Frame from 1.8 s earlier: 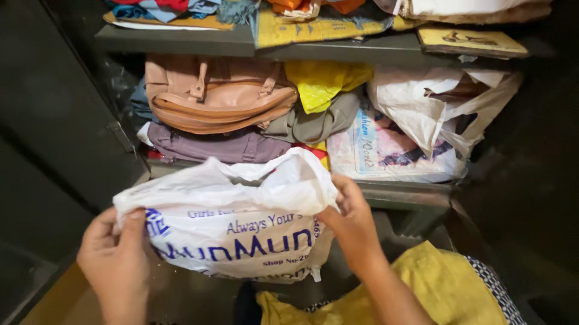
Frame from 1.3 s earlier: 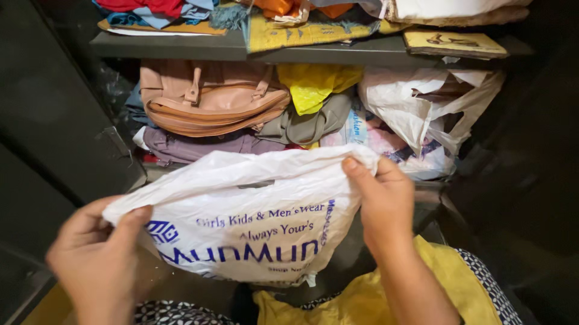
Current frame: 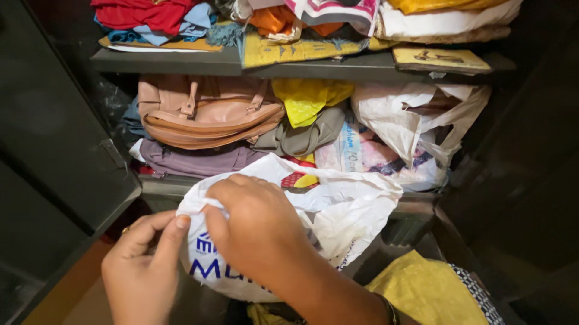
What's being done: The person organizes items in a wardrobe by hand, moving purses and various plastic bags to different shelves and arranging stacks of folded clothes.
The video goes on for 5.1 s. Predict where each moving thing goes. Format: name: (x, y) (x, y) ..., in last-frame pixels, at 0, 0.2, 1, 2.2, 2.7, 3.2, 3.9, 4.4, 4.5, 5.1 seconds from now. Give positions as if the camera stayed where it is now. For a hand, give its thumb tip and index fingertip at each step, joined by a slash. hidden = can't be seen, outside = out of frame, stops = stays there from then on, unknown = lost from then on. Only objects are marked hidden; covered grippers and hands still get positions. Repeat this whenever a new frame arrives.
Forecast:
white MunMun plastic bag: (303, 221) (313, 223) (302, 232) (184, 232) (220, 215) (228, 257) (239, 292) (250, 301) (251, 301) (260, 281)
white plastic bag with blue Hindi print: hidden hidden hidden hidden hidden hidden (231, 239) (239, 250) (240, 249) (248, 223)
left hand: (184, 219)/(183, 211) (193, 223)/(193, 211) (184, 205)/(181, 187) (36, 204)/(37, 204) (158, 239)/(170, 232) (160, 267)/(164, 278) (193, 278)/(174, 268) (221, 273)/(194, 273) (218, 272)/(187, 280) (219, 259)/(206, 256)
right hand: (198, 214)/(210, 202) (182, 223)/(227, 214) (179, 238)/(186, 193) (280, 212)/(275, 187) (298, 179)/(288, 175) (289, 236)/(287, 243) (235, 304)/(246, 265) (273, 280)/(288, 266) (282, 278)/(291, 277) (292, 263)/(281, 266)

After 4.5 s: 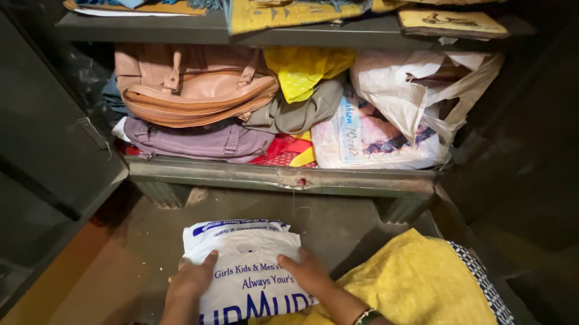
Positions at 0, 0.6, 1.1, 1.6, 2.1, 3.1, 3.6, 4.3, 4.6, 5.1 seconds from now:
white MunMun plastic bag: (249, 280) (257, 262) (262, 231) (316, 127) (319, 121) (388, 92) (373, 103) (287, 84) (280, 75) (282, 98)
white plastic bag with blue Hindi print: (237, 228) (243, 204) (243, 146) (317, 53) (319, 63) (388, 50) (375, 55) (244, 29) (257, 35) (276, 44)
left hand: (215, 252)/(184, 260) (215, 241)/(202, 238) (203, 209)/(188, 201) (269, 111)/(253, 72) (288, 96)/(274, 78) (364, 68)/(335, 51) (347, 88)/(316, 58) (245, 37)/(225, 35) (251, 63)/(225, 27) (231, 60)/(203, 32)
right hand: (280, 258)/(289, 256) (290, 244)/(279, 247) (311, 196)/(299, 185) (354, 108)/(349, 96) (347, 109)/(344, 104) (425, 66)/(439, 58) (405, 88)/(443, 71) (324, 50)/(322, 50) (317, 38)/(314, 42) (324, 54)/(320, 57)

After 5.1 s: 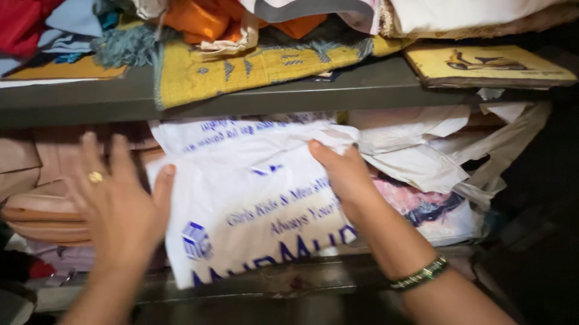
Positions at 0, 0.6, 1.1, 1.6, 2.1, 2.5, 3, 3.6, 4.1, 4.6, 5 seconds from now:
white MunMun plastic bag: (258, 212) (126, 240) (118, 178) (120, 188) (122, 160) (101, 154) (99, 155) (95, 160) (82, 159) (52, 171) (52, 171)
white plastic bag with blue Hindi print: (240, 132) (82, 148) (31, 157) hidden hidden hidden hidden hidden hidden hidden hidden
left hand: (173, 173)/(123, 141) (105, 157)/(81, 149) (100, 206)/(75, 178) (121, 149)/(99, 148) (115, 120)/(100, 100) (106, 150)/(68, 141) (73, 115)/(55, 106) (50, 122)/(36, 122) (24, 160)/outside (288, 231)/(258, 190) (285, 233)/(258, 190)
right hand: (310, 145)/(304, 144) (201, 148)/(194, 144) (183, 122)/(187, 125) (116, 168)/(133, 132) (121, 104)/(130, 93) (119, 101)/(132, 91) (112, 102)/(130, 88) (128, 140)/(153, 111) (193, 241)/(194, 186) (301, 257)/(302, 211) (305, 257)/(302, 210)

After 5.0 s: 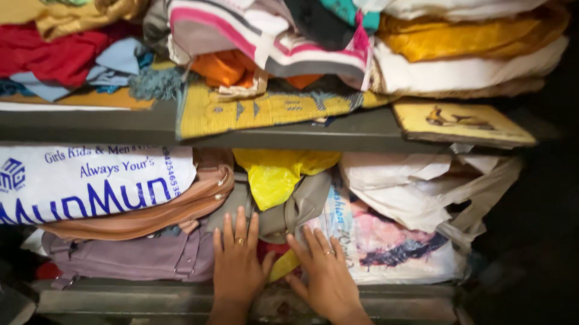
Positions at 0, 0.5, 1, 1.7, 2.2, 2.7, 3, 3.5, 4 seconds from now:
left hand: (273, 254)/(253, 211) (263, 252)/(251, 212) (262, 255)/(251, 213) (266, 198)/(271, 157) (217, 155)/(199, 93) (219, 157)/(198, 98) (214, 158)/(202, 97) (200, 157)/(177, 89) (205, 156)/(182, 96)
right hand: (289, 278)/(291, 234) (291, 277)/(298, 230) (292, 277)/(303, 230) (295, 265)/(298, 226) (310, 136)/(326, 68) (336, 127)/(328, 93) (336, 138)/(332, 99) (309, 149)/(289, 101) (307, 134)/(295, 102)

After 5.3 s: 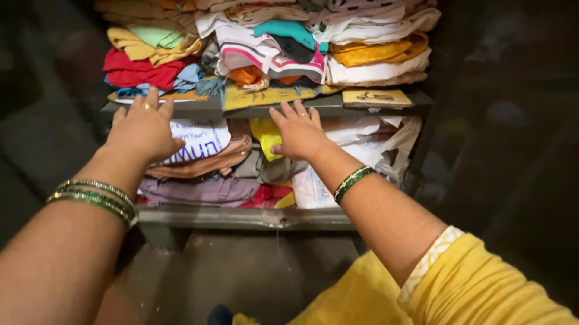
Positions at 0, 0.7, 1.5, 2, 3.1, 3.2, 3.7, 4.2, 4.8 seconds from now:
left hand: (184, 146)/(169, 99) (144, 155)/(121, 110) (187, 129)/(191, 102) (187, 112)/(195, 94) outside outside outside outside (190, 36)/(188, 15)
right hand: (274, 154)/(273, 110) (263, 165)/(261, 120) (266, 124)/(258, 101) (274, 110)/(261, 96) unknown

